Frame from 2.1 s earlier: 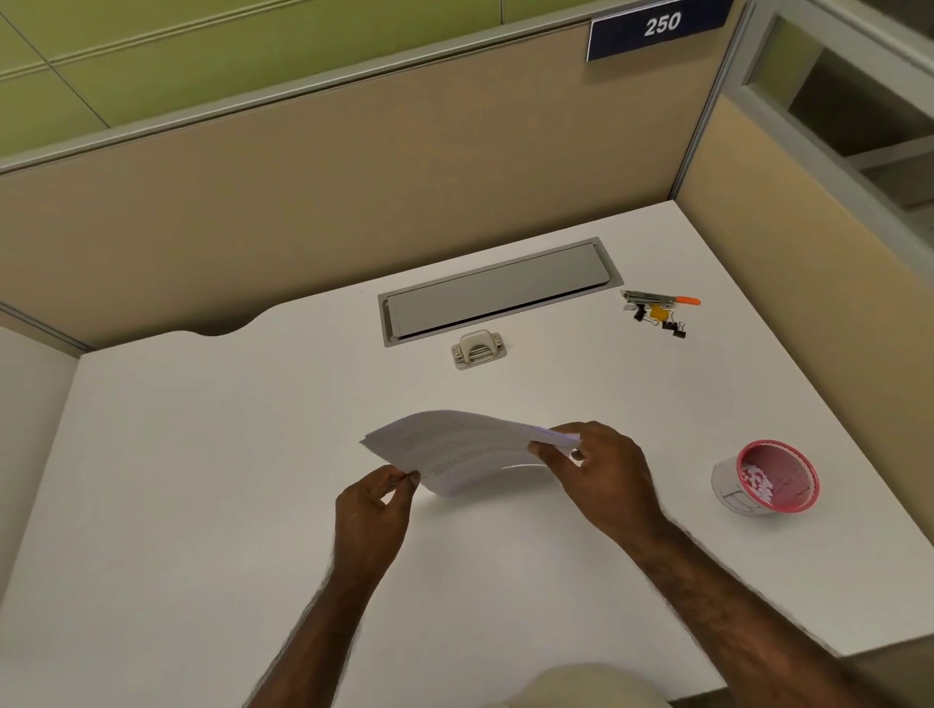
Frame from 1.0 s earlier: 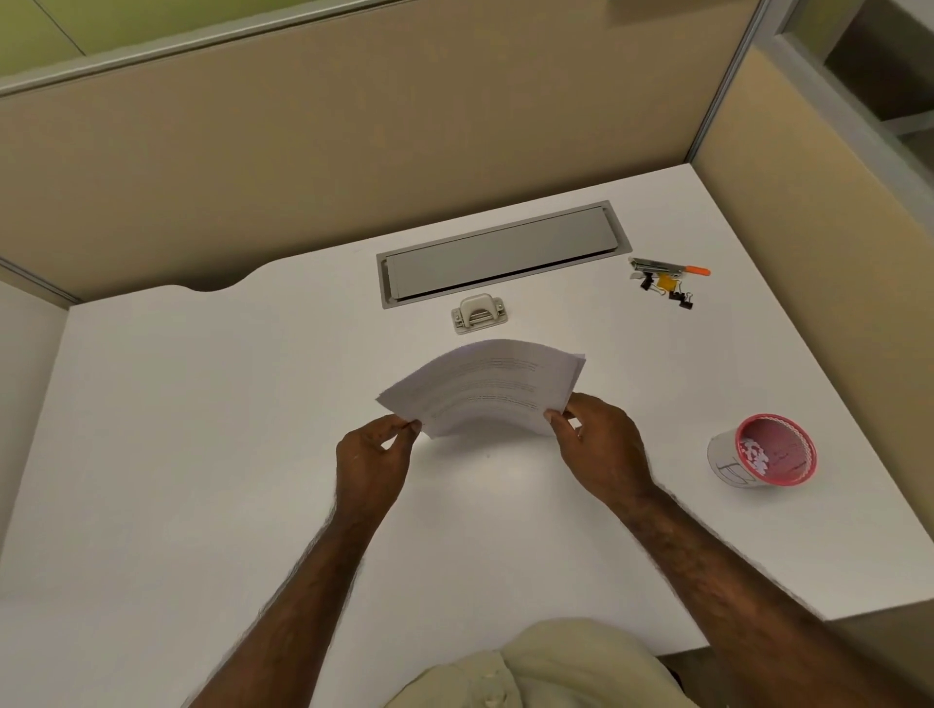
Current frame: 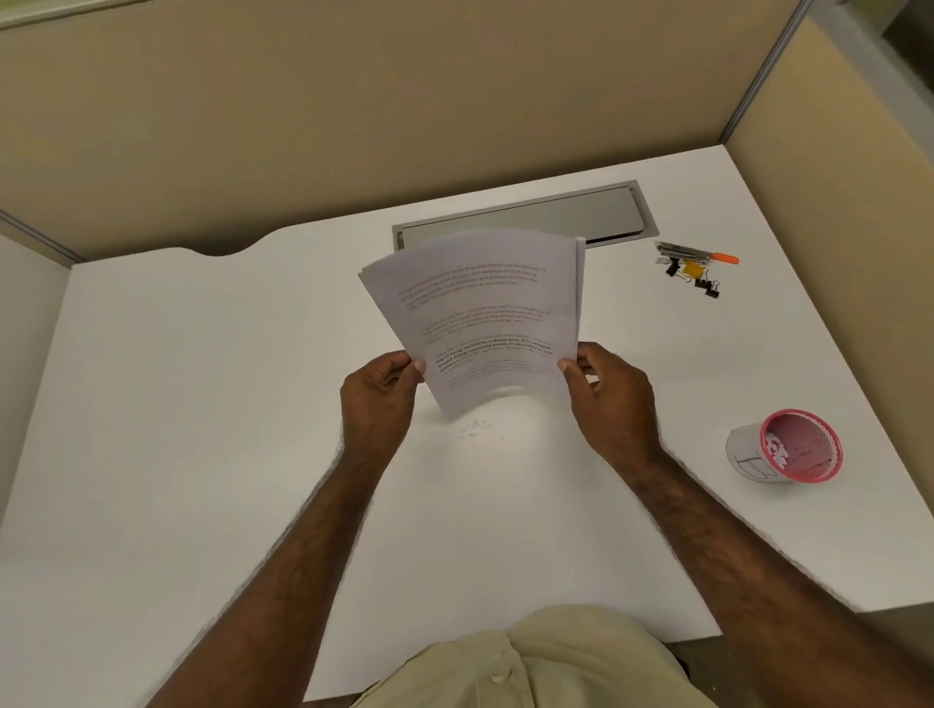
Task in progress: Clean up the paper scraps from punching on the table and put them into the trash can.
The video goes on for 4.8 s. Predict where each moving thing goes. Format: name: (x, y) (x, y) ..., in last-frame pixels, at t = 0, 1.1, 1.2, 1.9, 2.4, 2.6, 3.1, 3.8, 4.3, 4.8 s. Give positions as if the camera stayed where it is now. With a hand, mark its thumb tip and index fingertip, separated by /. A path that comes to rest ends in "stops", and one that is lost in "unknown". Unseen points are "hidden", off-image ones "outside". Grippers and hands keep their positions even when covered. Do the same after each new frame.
stack of printed paper sheets: (482, 318) (332, 363) (332, 360) (481, 414) (533, 427) (543, 418) (544, 440) (547, 430) (526, 425) (505, 404)
left hand: (421, 362)/(425, 356) (301, 393)/(284, 371) (274, 385)/(252, 359) (383, 413)/(391, 389) (457, 442)/(454, 417) (468, 439)/(463, 415) (479, 468)/(470, 442) (473, 454)/(469, 440) (441, 449)/(441, 423) (493, 443)/(482, 414)
right hand: (567, 359)/(568, 356) (424, 364)/(423, 361) (429, 359)/(426, 356) (537, 353)/(523, 360) (643, 412)/(635, 370) (626, 421)/(626, 407) (623, 428)/(628, 411) (630, 433)/(627, 422) (590, 466)/(584, 452) (605, 442)/(615, 413)

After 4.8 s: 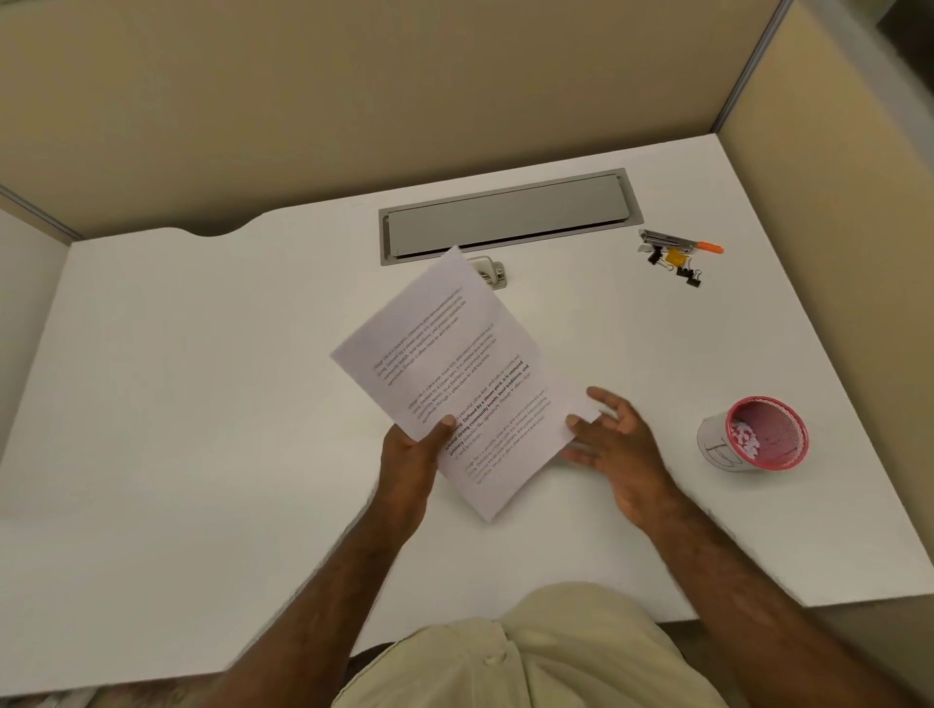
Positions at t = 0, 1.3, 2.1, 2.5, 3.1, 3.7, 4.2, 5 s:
stack of printed paper sheets: (467, 381) (490, 385) (306, 385) (288, 390) stops
small punched paper scraps: hidden hidden hidden (437, 399) (437, 399) (437, 399) (435, 403) (472, 402)
left hand: (453, 418)/(445, 390) (442, 420)/(444, 398) (235, 426)/(246, 427) (224, 424)/(230, 425) (213, 428)/(217, 431) (403, 428)/(391, 396) (422, 433)/(409, 398) (452, 421)/(421, 396)
right hand: (567, 423)/(581, 395) (555, 415)/(546, 403) (346, 403)/(357, 414) (329, 401)/(337, 398) (443, 382)/(437, 376) (466, 380)/(488, 337) (449, 432)/(447, 376) (527, 454)/(554, 388)

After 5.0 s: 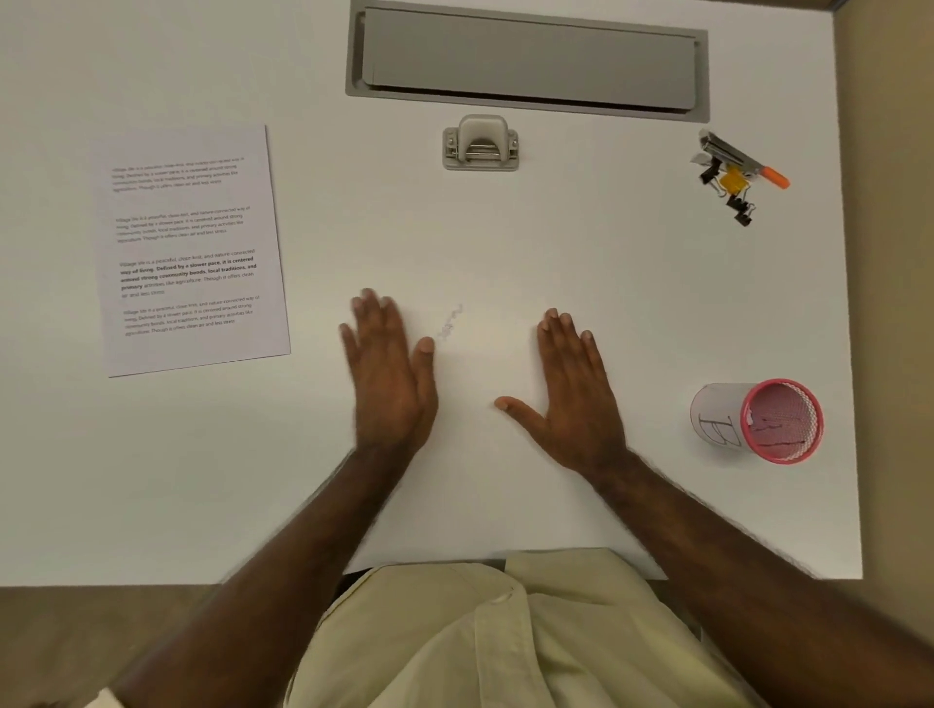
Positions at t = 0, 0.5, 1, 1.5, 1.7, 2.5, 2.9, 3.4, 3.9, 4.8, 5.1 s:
left hand: (420, 341)/(383, 300) (458, 340)/(452, 296) (444, 325)/(442, 285) (411, 362)/(393, 315) (414, 413)/(398, 359) (443, 337)/(421, 281) (448, 347)/(448, 297) (429, 359)/(419, 308) (443, 354)/(446, 309) (405, 350)/(400, 305) (404, 349)/(401, 305)
right hand: (504, 393)/(553, 321) (453, 342)/(511, 279) (448, 359)/(510, 272) (459, 354)/(510, 260) (439, 379)/(479, 290) (475, 374)/(527, 305) (449, 344)/(471, 278) (463, 370)/(501, 302) (442, 377)/(470, 306) (475, 338)/(463, 349) (468, 343)/(449, 342)

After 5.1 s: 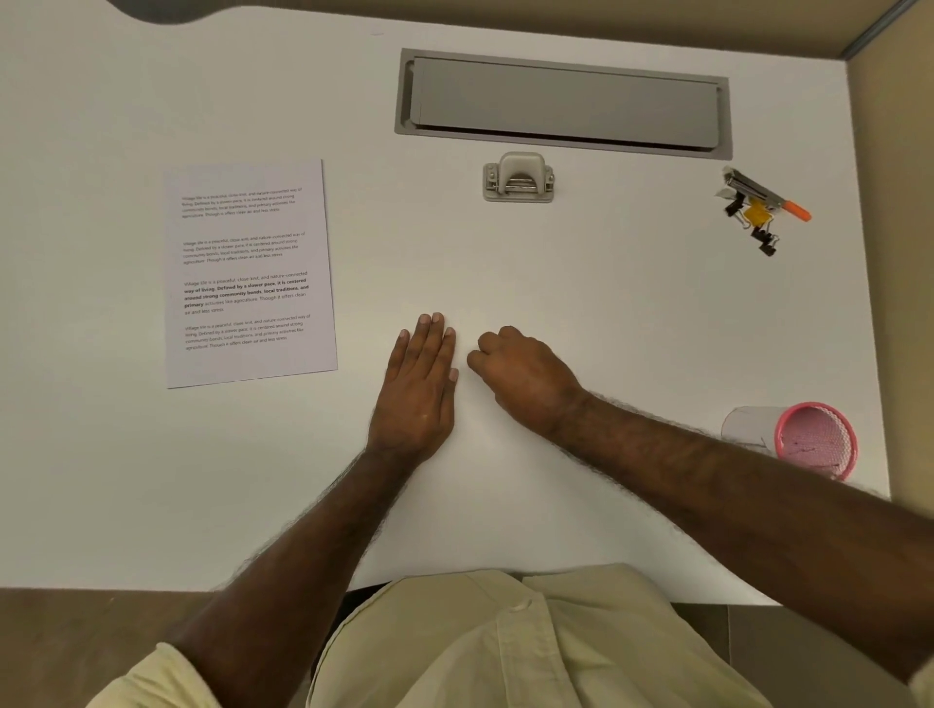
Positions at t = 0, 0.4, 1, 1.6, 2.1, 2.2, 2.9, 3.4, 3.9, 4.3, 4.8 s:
small punched paper scraps: (474, 352) (510, 339) (617, 358) (849, 440) (821, 441) (791, 447) stops
left hand: (445, 367)/(443, 325) (449, 387)/(442, 343) (554, 467)/(566, 411) (597, 472)/(616, 416) (602, 474)/(617, 417) (602, 474)/(618, 416) (603, 471)/(616, 414) (570, 473)/(590, 422) (553, 477)/(572, 428) (538, 477)/(559, 431) (540, 479)/(559, 432)
right hand: (507, 362)/(488, 361) (528, 344)/(513, 343) (631, 362)/(646, 349) (870, 446)/(900, 445) (865, 449)/(868, 446) (867, 452)/(866, 443) (860, 446)/(858, 433) (821, 441)/(819, 430) (622, 417)/(679, 406) (648, 383)/(716, 384) (650, 362)/(719, 382)

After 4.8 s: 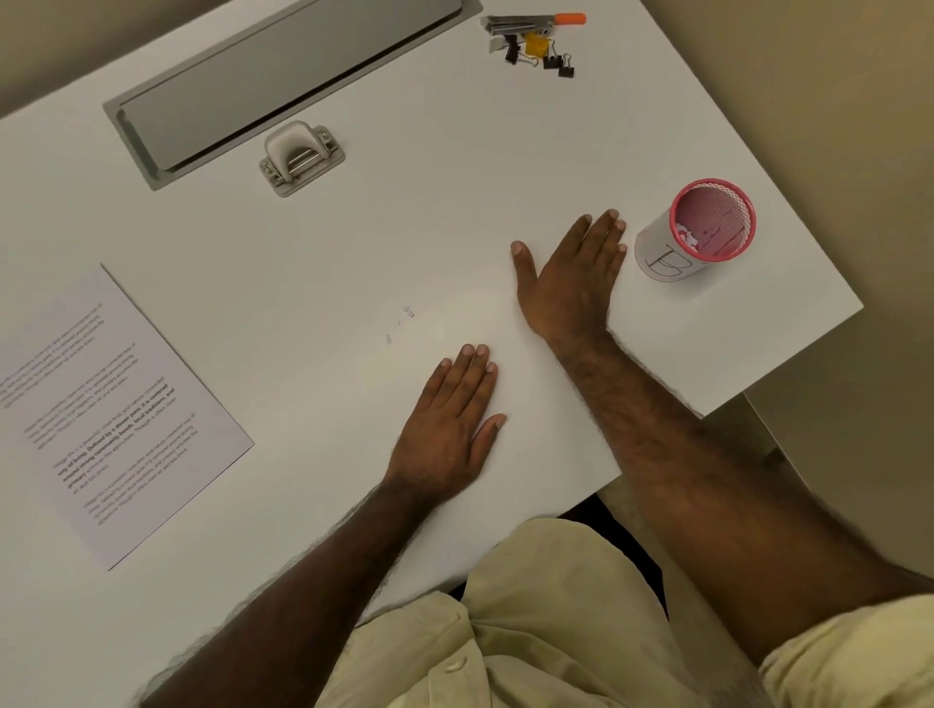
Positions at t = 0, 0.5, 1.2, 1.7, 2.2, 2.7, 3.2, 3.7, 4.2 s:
pink-rimmed trash cup with white label: (696, 231) (696, 231) (696, 231) (696, 231) (698, 228) (606, 216) (550, 222) (521, 230) (521, 230)
left hand: (497, 411)/(487, 360) (456, 435)/(448, 386) (342, 381)/(309, 343) (356, 341)/(302, 306) (354, 339)/(300, 303) (354, 338)/(300, 302) (353, 338)/(300, 303) (351, 339)/(299, 304) (327, 342)/(299, 305)
right hand: (523, 244)/(595, 220) (475, 322)/(490, 270) (404, 344)/(432, 285) (622, 279)/(710, 266) (630, 238)/(755, 226) (550, 251)/(663, 217) (511, 243)/(595, 205) (509, 282)/(599, 250) (390, 381)/(437, 309)

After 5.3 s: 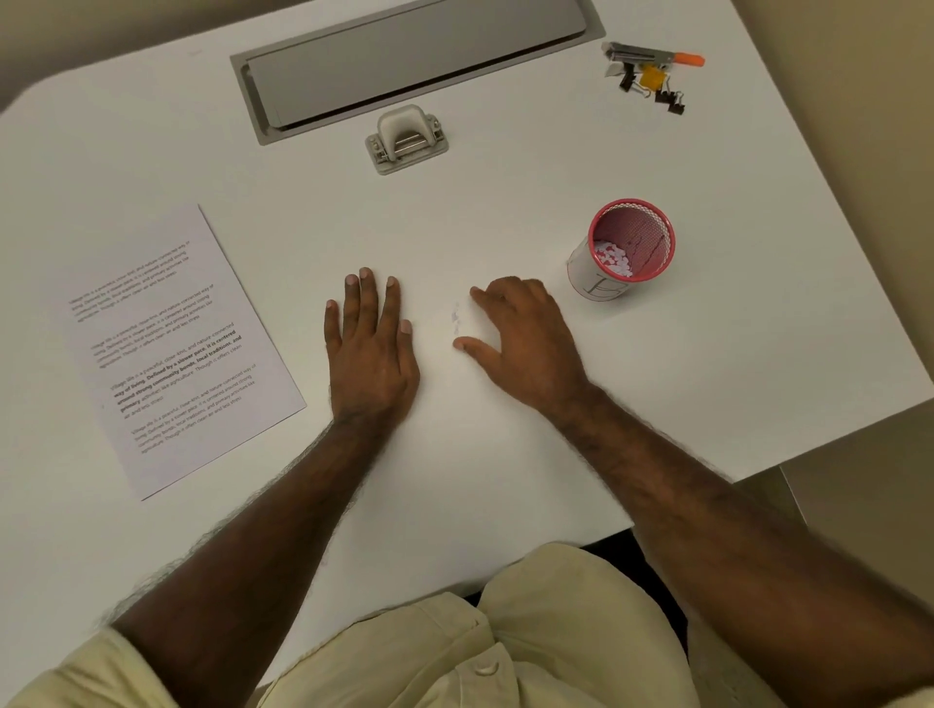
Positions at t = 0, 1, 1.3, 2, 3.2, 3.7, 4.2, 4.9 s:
left hand: (397, 320)/(382, 275) (398, 319)/(382, 275) (398, 321)/(382, 275) (399, 321)/(383, 275) (401, 320)/(382, 274) (398, 319)/(382, 275) (398, 319)/(382, 275) (367, 346)/(345, 304)
right hand: (463, 335)/(484, 290) (485, 303)/(480, 301) (531, 262)/(519, 271) (661, 224)/(661, 223) (441, 364)/(478, 303) (469, 320)/(471, 294) (451, 321)/(450, 315) (491, 307)/(481, 317)

